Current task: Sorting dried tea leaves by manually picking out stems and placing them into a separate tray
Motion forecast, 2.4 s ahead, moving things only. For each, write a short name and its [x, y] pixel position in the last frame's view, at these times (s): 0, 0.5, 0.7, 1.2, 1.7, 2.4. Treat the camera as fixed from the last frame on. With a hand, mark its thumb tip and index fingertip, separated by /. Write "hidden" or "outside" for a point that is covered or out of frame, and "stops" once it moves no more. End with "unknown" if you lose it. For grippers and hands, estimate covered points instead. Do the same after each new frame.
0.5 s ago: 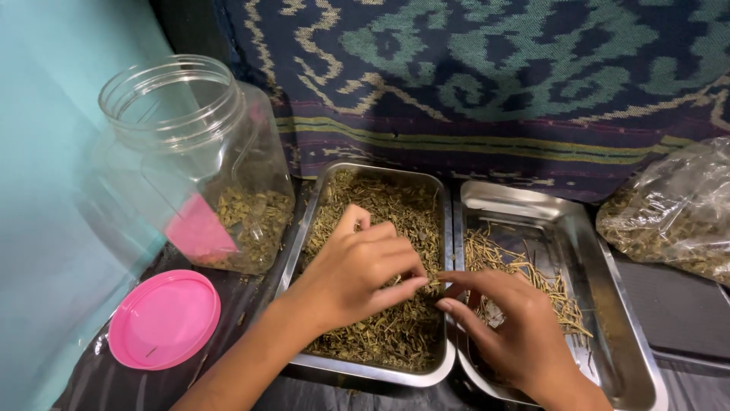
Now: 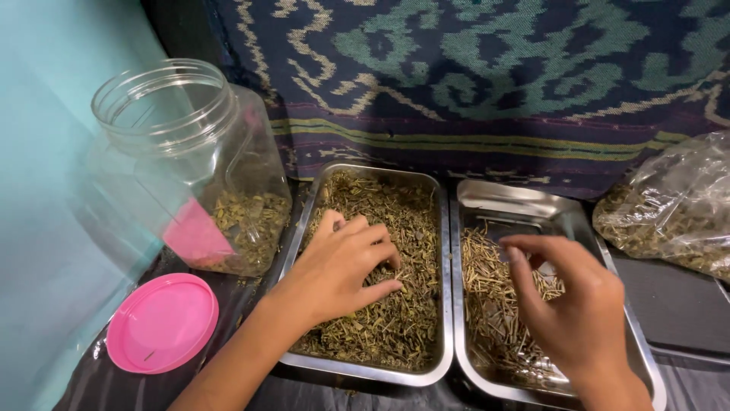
thin dried tea stem: hidden hidden [387, 272] [427, 291] [499, 245] hidden
left hand: [402, 291]/[393, 270] [393, 287]/[386, 279] [390, 283]/[389, 274] [420, 290]/[414, 285] [414, 287]/[409, 277] [419, 295]/[415, 284]
right hand: [511, 256]/[505, 244] [475, 273]/[472, 260] [467, 278]/[465, 262] [440, 300]/[439, 293] [511, 254]/[509, 250] [437, 303]/[436, 288]

